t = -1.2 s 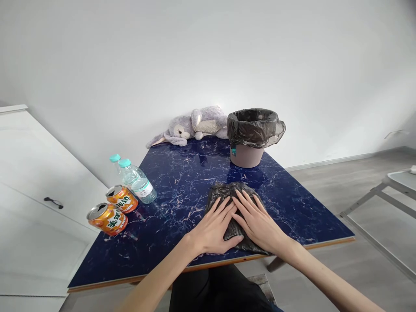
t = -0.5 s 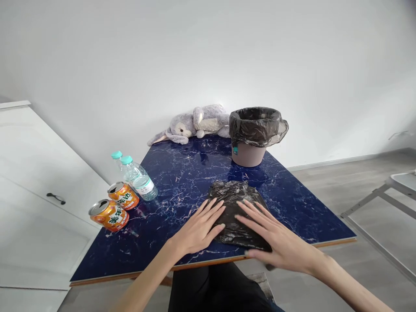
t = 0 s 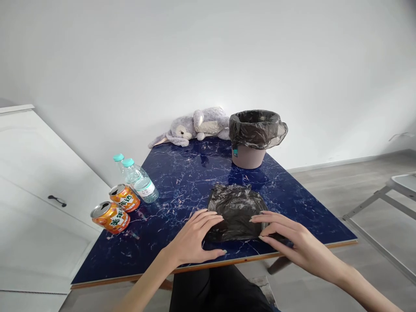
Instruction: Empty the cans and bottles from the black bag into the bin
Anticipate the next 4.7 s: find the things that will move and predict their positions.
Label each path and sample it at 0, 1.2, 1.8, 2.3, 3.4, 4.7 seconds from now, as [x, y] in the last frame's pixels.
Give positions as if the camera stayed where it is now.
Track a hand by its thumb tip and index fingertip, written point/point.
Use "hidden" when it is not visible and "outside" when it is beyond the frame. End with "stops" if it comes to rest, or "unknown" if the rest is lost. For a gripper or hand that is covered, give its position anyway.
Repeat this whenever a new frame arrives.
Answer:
folded black plastic bag: [235, 212] [230, 215] [245, 203] [274, 184] stops
left hand: [223, 251]/[226, 221] [214, 211]/[212, 196] [190, 217]/[187, 207] [188, 218]/[187, 210] [193, 222]/[193, 207] [193, 222]/[192, 209]
right hand: [265, 238]/[261, 240] [234, 215]/[228, 196] [234, 219]/[229, 202] [268, 195]/[261, 183] [226, 223]/[224, 205] [226, 223]/[223, 206]

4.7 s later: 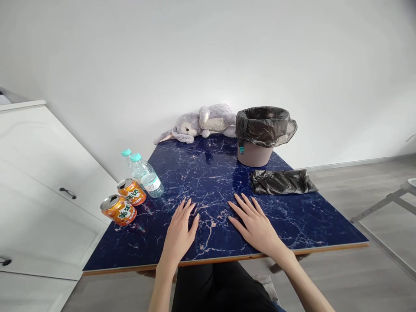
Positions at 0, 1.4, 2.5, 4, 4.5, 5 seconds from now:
small bin with black liner: [261, 136] [261, 136] [261, 136] [252, 138] [210, 177] [210, 174]
right hand: [231, 219]/[228, 202] [231, 220]/[228, 202] [231, 220]/[228, 202] [249, 128]/[249, 127] [230, 172]/[223, 167] [255, 205]/[252, 207]

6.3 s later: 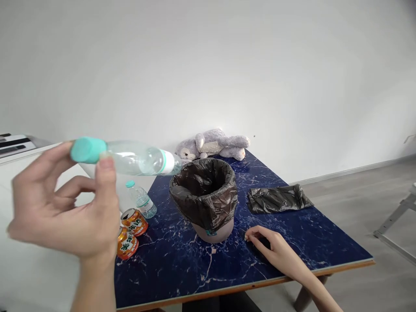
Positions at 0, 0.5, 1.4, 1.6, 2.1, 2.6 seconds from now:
clear bottle with teal cap: [135, 159] [196, 190] stops
clear bottle with teal cap: [142, 201] [142, 201] [144, 157] [191, 181] hidden hidden
orange soda can: [135, 222] [135, 222] [135, 222] [135, 222] [135, 222] [138, 178]
left hand: [119, 159]/[82, 140] [132, 170]/[127, 164] [126, 159]/[103, 145] [164, 170]/[157, 156] [136, 201]/[124, 196] [134, 181]/[122, 171]

